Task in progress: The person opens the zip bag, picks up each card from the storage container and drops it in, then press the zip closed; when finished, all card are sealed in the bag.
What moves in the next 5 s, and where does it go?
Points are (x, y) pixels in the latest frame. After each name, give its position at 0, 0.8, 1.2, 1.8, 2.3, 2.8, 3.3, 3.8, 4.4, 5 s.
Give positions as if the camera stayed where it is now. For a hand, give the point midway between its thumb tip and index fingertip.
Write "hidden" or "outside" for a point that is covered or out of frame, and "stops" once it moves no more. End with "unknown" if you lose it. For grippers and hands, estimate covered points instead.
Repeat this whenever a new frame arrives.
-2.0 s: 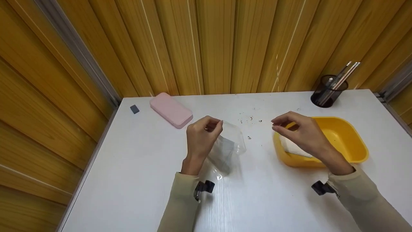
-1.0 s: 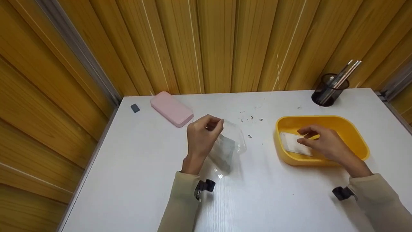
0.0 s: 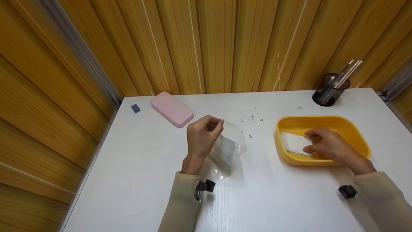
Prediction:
white card: (297, 143) (299, 143) (300, 141) (302, 133) (299, 115) (282, 114) (267, 119) (258, 125) (250, 138) (240, 147)
left hand: (224, 124) (225, 125) (226, 125) (227, 125) (227, 126) (227, 126) (227, 126) (228, 126) (231, 127) (232, 127)
right hand: (307, 145) (312, 145) (313, 142) (316, 130) (316, 110) (306, 111) (287, 111) (277, 114) (258, 127) (245, 137)

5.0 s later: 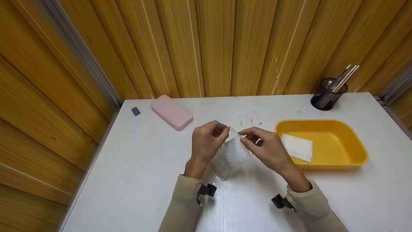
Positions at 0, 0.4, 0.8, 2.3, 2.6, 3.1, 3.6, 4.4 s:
white card: (298, 147) (298, 147) (298, 147) (298, 147) (298, 147) (300, 144) (299, 143) (302, 133)
right hand: (243, 140) (241, 142) (241, 143) (307, 132) (310, 141) (311, 148) (314, 147) (321, 129)

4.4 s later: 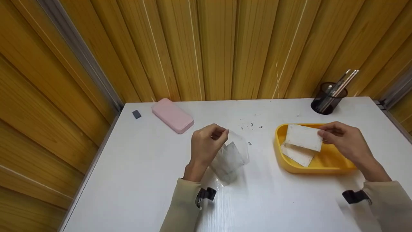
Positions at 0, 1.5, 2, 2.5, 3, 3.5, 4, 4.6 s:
white card: (304, 137) (273, 133) (260, 139) (248, 146) (246, 145) (246, 142) (238, 151) (233, 155)
right hand: (322, 133) (295, 125) (276, 130) (259, 135) (254, 132) (253, 129) (242, 139) (236, 144)

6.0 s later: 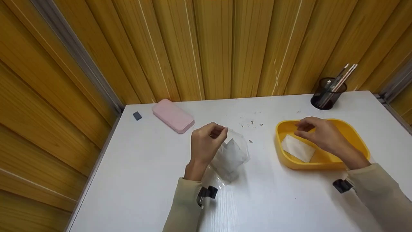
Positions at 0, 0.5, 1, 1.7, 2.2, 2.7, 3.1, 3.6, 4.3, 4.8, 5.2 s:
white card: (299, 148) (299, 148) (297, 148) (298, 147) (300, 141) (300, 127) (292, 124) (281, 130) (265, 136) (253, 136) (244, 145)
right hand: (298, 132) (304, 147) (307, 153) (312, 150) (316, 144) (317, 133) (311, 126) (299, 122) (284, 123) (272, 123) (256, 134)

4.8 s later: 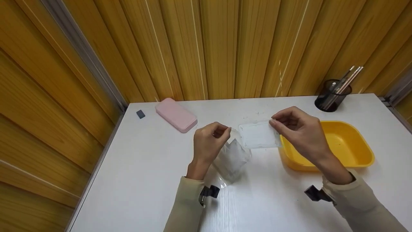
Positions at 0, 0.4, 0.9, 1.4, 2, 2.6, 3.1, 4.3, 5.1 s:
clear plastic zip bag: (232, 157) (228, 160) (229, 159) (231, 158) (231, 156) (230, 156) (226, 151) (242, 141) (243, 149)
white card: (260, 135) (250, 144) (242, 151) (238, 153) (235, 153) (233, 154) (228, 151) (243, 148) (244, 156)
left hand: (231, 132) (232, 132) (232, 132) (232, 132) (232, 132) (231, 131) (222, 126) (231, 126) (228, 127)
right hand: (276, 124) (260, 134) (250, 140) (246, 142) (243, 140) (240, 143) (244, 143) (265, 132) (269, 132)

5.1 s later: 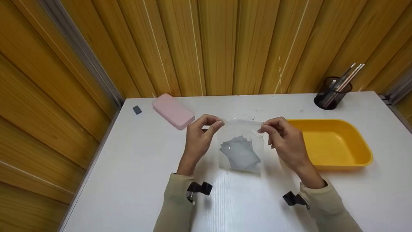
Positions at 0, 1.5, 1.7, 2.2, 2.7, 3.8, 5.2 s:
clear plastic zip bag: (240, 147) (247, 146) (246, 147) (243, 146) (242, 146) (237, 146) (230, 145)
white card: (241, 154) (247, 151) (245, 151) (243, 151) (243, 151) (237, 151) (228, 152)
left hand: (225, 124) (238, 130) (237, 131) (234, 129) (234, 129) (228, 127) (218, 123)
right hand: (267, 130) (260, 132) (255, 133) (242, 131) (238, 131) (242, 131) (258, 133)

